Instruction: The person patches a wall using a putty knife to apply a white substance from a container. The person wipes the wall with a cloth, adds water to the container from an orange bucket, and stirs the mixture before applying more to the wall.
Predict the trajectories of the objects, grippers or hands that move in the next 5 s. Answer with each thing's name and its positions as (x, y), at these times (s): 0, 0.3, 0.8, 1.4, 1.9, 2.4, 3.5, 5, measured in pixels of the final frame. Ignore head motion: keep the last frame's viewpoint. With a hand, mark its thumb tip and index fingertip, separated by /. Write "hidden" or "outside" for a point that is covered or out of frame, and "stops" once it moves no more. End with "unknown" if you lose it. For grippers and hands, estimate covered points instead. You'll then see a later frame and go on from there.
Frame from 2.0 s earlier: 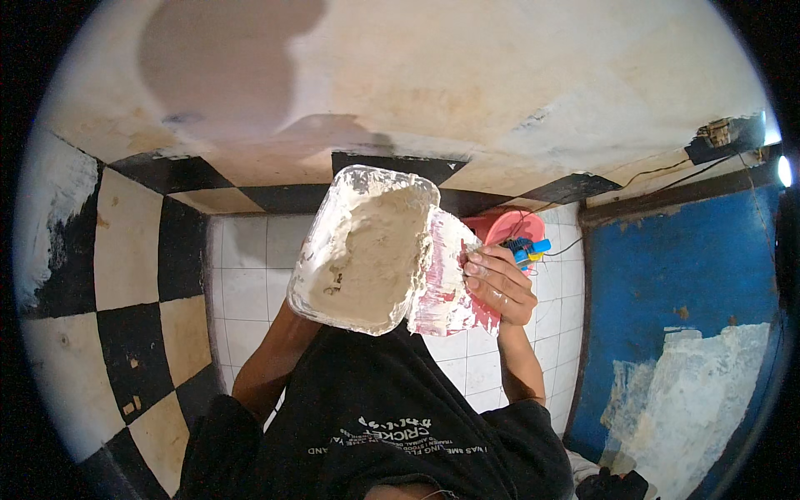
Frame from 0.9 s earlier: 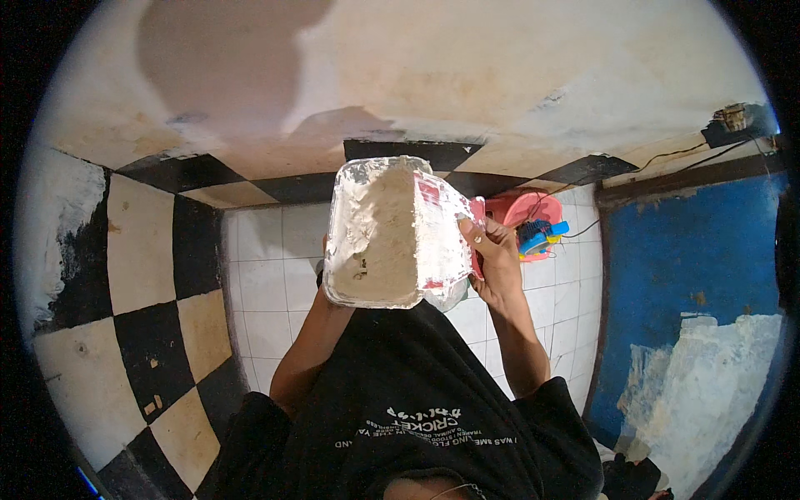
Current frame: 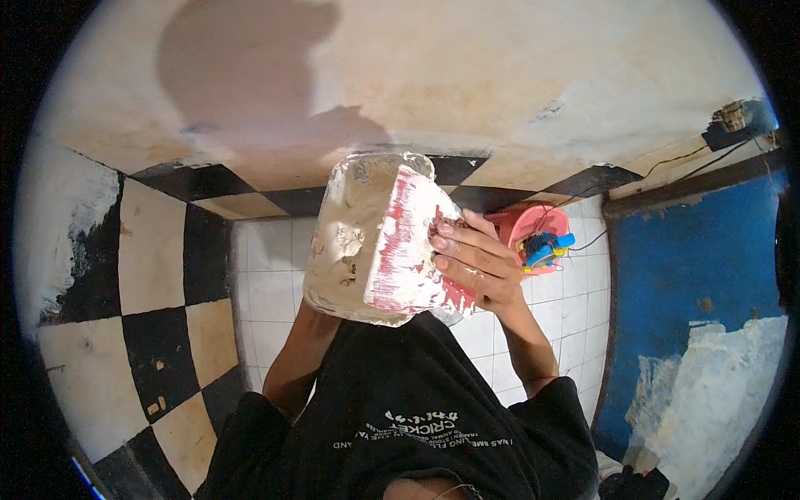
rectangular plastic container of putty: (365, 239) (377, 250) (364, 237) (387, 251) (397, 262) (405, 256) (403, 247) (387, 247)
red putty knife: (419, 247) (442, 267) (451, 272) (451, 160) (469, 198) (464, 227) (450, 294) (397, 244)
left hand: (324, 219)/(377, 209) (328, 225)/(376, 214) (324, 218)/(364, 205) (344, 219)/(375, 207) (369, 231)/(398, 222) (406, 257)/(410, 228) (373, 233)/(396, 224) (349, 239)/(376, 215)
right hand: (445, 276)/(434, 259) (462, 291)/(456, 278) (466, 291)/(464, 280) (487, 179)/(486, 169) (492, 202)/(490, 205) (486, 232)/(485, 237) (479, 297)/(469, 279) (417, 255)/(426, 258)

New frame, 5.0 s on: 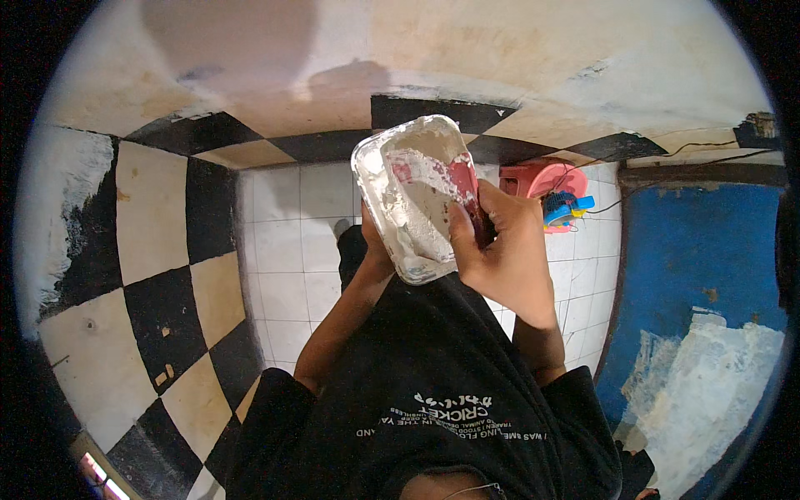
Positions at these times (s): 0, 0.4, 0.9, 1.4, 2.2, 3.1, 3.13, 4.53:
rectangular plastic container of putty: (414, 197) (420, 205) (419, 207) (387, 216) (368, 216) (365, 209) (361, 211) (370, 207)
red putty knife: (436, 197) (433, 204) (464, 223) (510, 168) (533, 120) (502, 110) (500, 108) (550, 137)
left hand: (371, 188)/(401, 161) (374, 191)/(406, 163) (379, 181)/(420, 172) (347, 209)/(379, 193) (331, 206)/(356, 191) (329, 199)/(352, 185) (329, 201)/(352, 186) (336, 195)/(360, 182)
right hand: (459, 211)/(469, 215) (453, 219)/(450, 201) (496, 211)/(480, 204) (526, 178)/(521, 177) (539, 128)/(535, 124) (515, 110)/(511, 105) (520, 109)/(517, 104) (539, 137)/(535, 135)

